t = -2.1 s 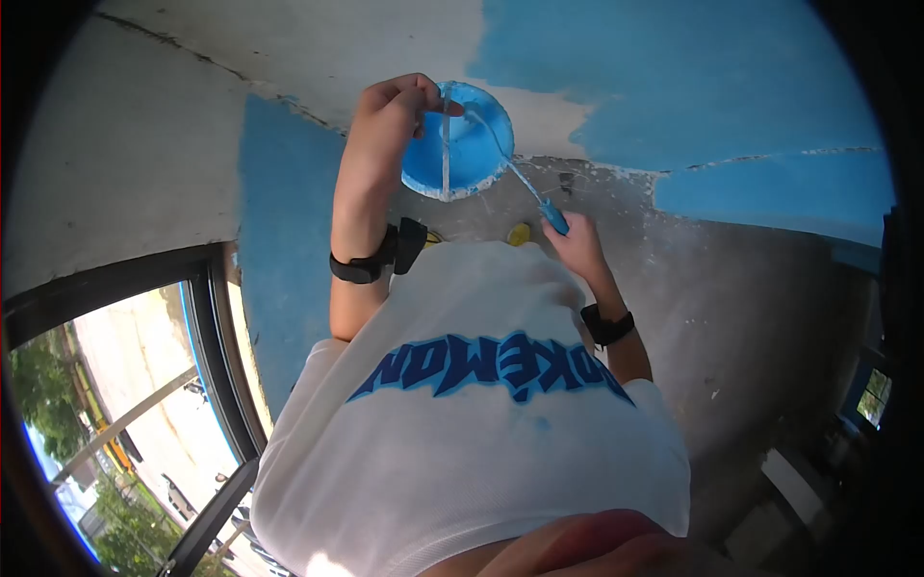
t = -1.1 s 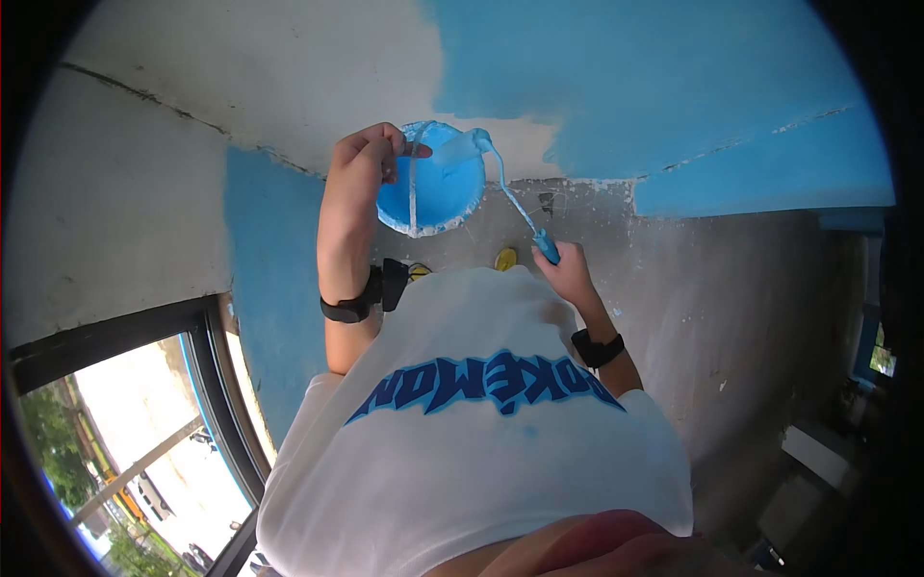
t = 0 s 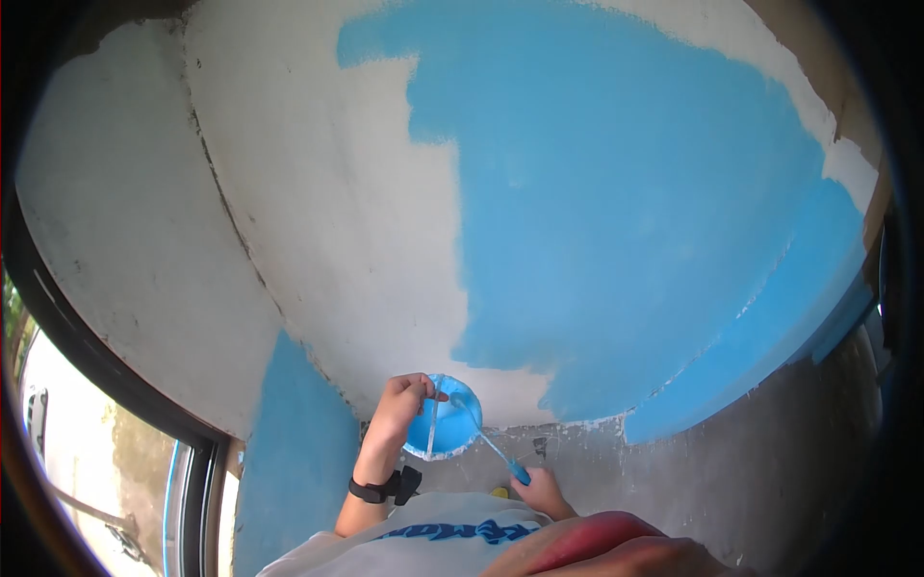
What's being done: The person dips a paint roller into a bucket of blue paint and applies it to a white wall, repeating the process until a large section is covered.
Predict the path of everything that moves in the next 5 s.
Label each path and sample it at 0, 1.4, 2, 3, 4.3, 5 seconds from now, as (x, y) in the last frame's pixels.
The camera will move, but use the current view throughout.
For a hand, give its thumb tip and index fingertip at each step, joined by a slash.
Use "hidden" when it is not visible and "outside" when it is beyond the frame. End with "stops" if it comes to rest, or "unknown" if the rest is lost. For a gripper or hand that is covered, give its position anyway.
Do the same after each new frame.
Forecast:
blue-handled paint roller: (484, 436) (488, 427) (477, 432) (485, 415) (487, 419) (495, 413)
right hand: (515, 479)/(524, 485) (512, 472)/(521, 476) (511, 478)/(519, 481) (522, 458)/(530, 460) stops

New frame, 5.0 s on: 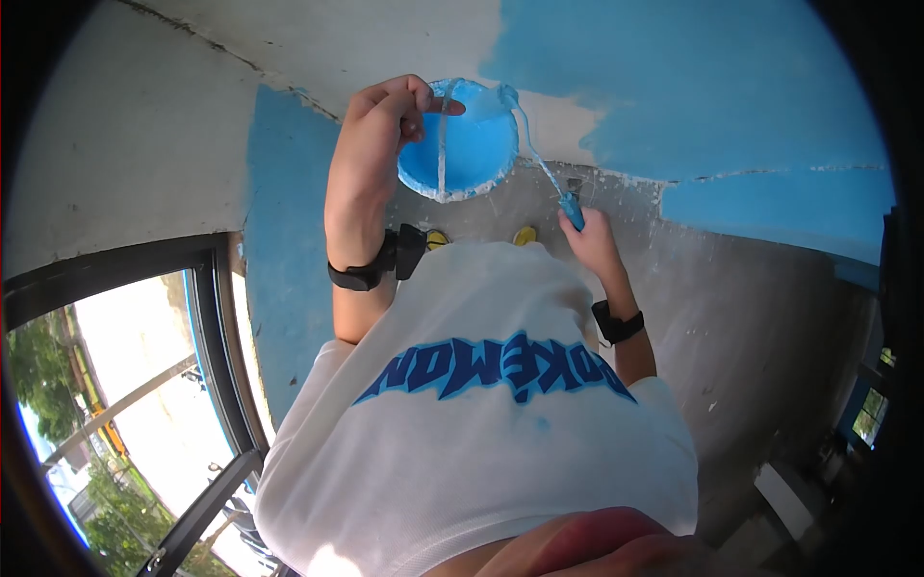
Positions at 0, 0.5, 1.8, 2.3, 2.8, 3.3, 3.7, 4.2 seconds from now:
small bucket of blue paint: (456, 140) (453, 139) (451, 128) (444, 137) (399, 139) (330, 137) (317, 146) (329, 153)
blue-handled paint roller: (531, 149) (540, 153) (512, 155) (514, 157) (491, 116) (420, 112) (399, 136) (419, 143)
left hand: (416, 98)/(418, 113) (417, 95)/(419, 113) (412, 87)/(417, 102) (390, 100)/(398, 113) (354, 105)/(362, 113) (292, 104)/(305, 105) (281, 108)/(295, 108) (282, 107)/(290, 111)
right hand: (565, 216)/(575, 224) (566, 221)/(575, 227) (547, 232)/(563, 248) (560, 236)/(574, 251) (557, 196)/(576, 219) (492, 185)/(515, 219) (466, 205)/(489, 245) (497, 213)/(515, 253)

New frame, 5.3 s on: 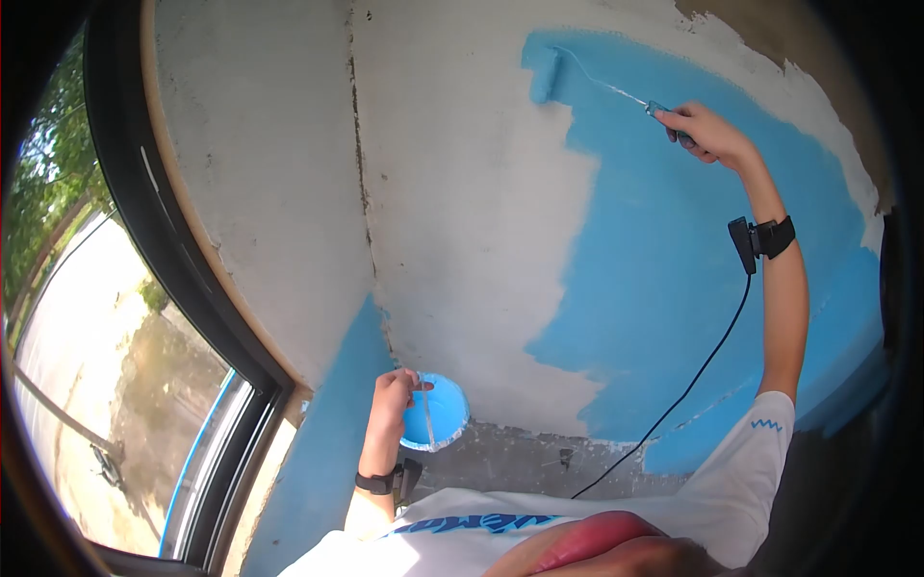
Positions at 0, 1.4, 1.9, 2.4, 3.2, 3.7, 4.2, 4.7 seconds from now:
small bucket of blue paint: (432, 411) (429, 394) (402, 394) (380, 401) (416, 394) (395, 400) (385, 411) (411, 405)
blue-handled paint roller: (606, 87) (653, 127) (544, 92) (409, 80) (647, 153) (503, 107) (390, 107) (544, 133)
left hand: (411, 380)/(420, 384) (403, 367)/(408, 374) (388, 372)/(396, 377) (369, 377)/(377, 384) (391, 372)/(398, 378) (380, 381)/(386, 387) (374, 391)/(381, 400) (392, 385)/(398, 391)
right hand: (661, 113)/(685, 138) (705, 163)/(733, 185) (596, 114)/(631, 134) (446, 90)/(485, 100) (693, 192)/(716, 216) (552, 125)/(587, 140) (421, 116)/(459, 125) (591, 160)/(618, 175)

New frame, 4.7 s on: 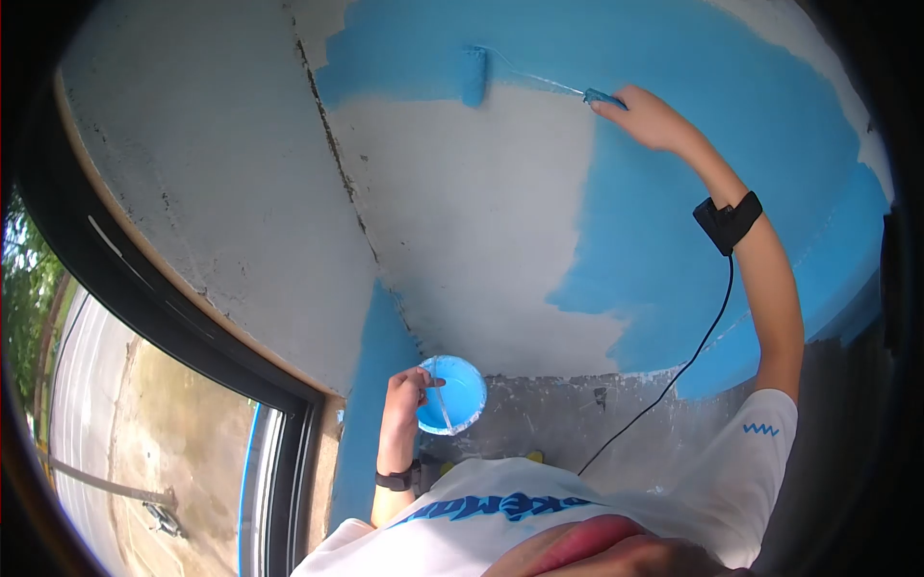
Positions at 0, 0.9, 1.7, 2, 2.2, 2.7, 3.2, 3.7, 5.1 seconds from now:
small bucket of blue paint: (449, 395) (428, 411) (406, 424) (403, 426) (399, 428) (405, 426) (407, 416) (423, 400) (419, 371)
blue-handled paint roller: (537, 79) (499, 57) (375, 81) (417, 145) (426, 171) (461, 18) (511, 145) (539, 189) (530, 75)
left hand: (425, 379)/(433, 384) (403, 391)/(412, 393) (386, 411)/(394, 410) (381, 415)/(389, 414) (378, 417)/(386, 416) (378, 411)/(386, 409) (383, 403)/(390, 405) (389, 385)/(395, 387) (388, 353)/(395, 358)
right hand: (596, 103)/(624, 115) (527, 117)/(524, 155) (373, 138)/(385, 158) (425, 206)/(434, 230) (435, 227)/(446, 251) (478, 63)/(475, 95) (514, 209)/(515, 236) (551, 247)/(552, 272) (535, 131)/(536, 157)

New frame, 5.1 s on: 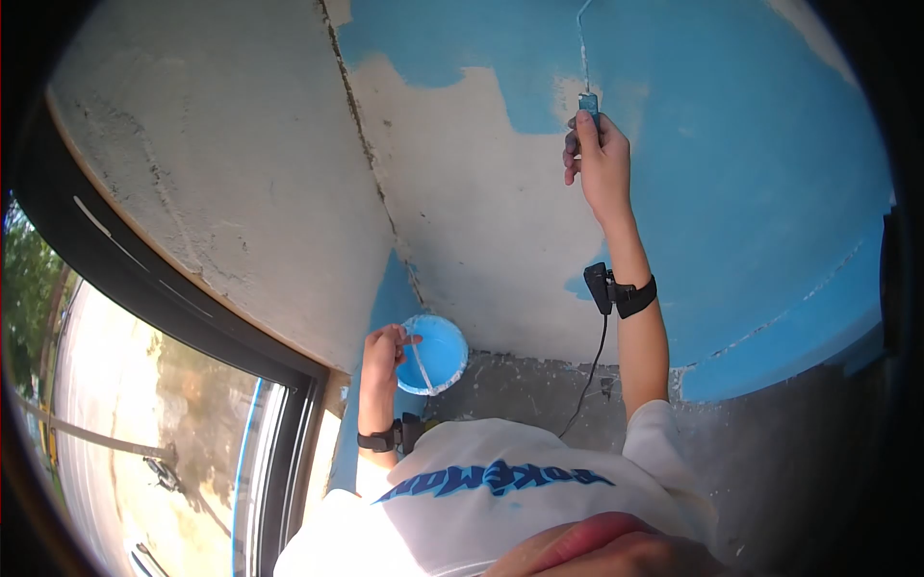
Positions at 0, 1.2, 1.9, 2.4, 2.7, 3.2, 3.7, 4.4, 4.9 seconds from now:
small bucket of blue paint: (429, 355) (420, 351) (424, 347) (422, 347) (429, 346) (436, 344) (439, 345) (420, 351) (408, 352)
blue-handled paint roller: (583, 50) (633, 133) (587, 234) (687, 137) (707, 31) (640, 196) (627, 246) outside (529, 157)
right hand: (583, 112)/(580, 141) (624, 208)/(621, 233) (572, 282)/(570, 297) (680, 204)/(671, 232) (708, 88)/(704, 125) (624, 250)/(620, 268) (616, 302)/(610, 325) (514, 19)/(515, 49) (522, 217)/(523, 235)

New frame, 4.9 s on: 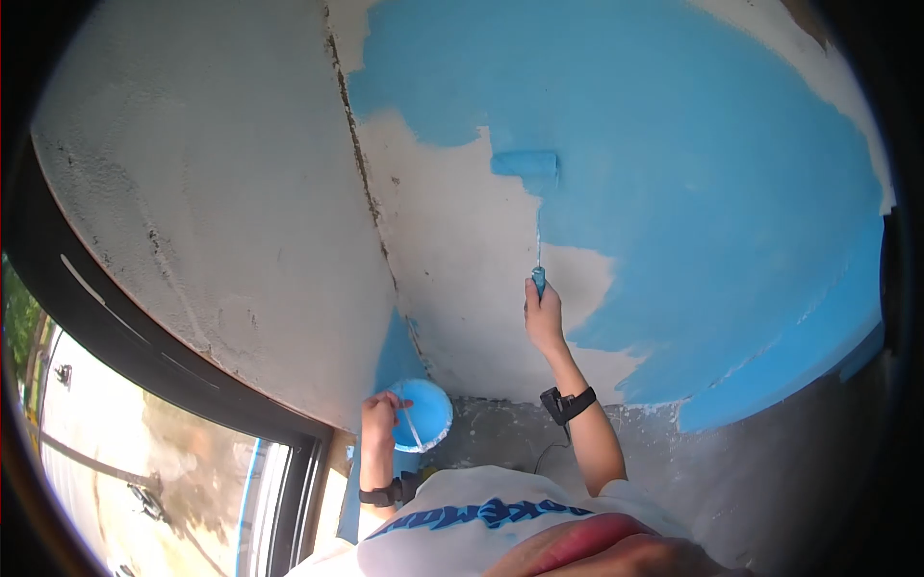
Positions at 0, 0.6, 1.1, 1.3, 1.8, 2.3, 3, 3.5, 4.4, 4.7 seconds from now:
blue-handled paint roller: (539, 219) (485, 146) (447, 187) (484, 255) (512, 176) (523, 240) (616, 153) (562, 297) (509, 242) (519, 281)
left hand: (389, 401)/(398, 406) (404, 402)/(410, 403) (410, 403)/(417, 403) (407, 401)/(416, 401) (405, 399)/(415, 405) (406, 400)/(415, 402) (406, 394)/(414, 398) (405, 395)/(414, 401) (403, 401)/(411, 403) (401, 402)/(410, 405)
right hand: (531, 281)/(532, 298) (491, 224)/(492, 255) (457, 254)/(466, 269) (493, 312)/(499, 326) (533, 257)/(541, 283) (520, 302)/(522, 320) (615, 216)/(615, 246) (550, 345)/(549, 362) (511, 297)/(511, 308) (523, 334)/(524, 347)

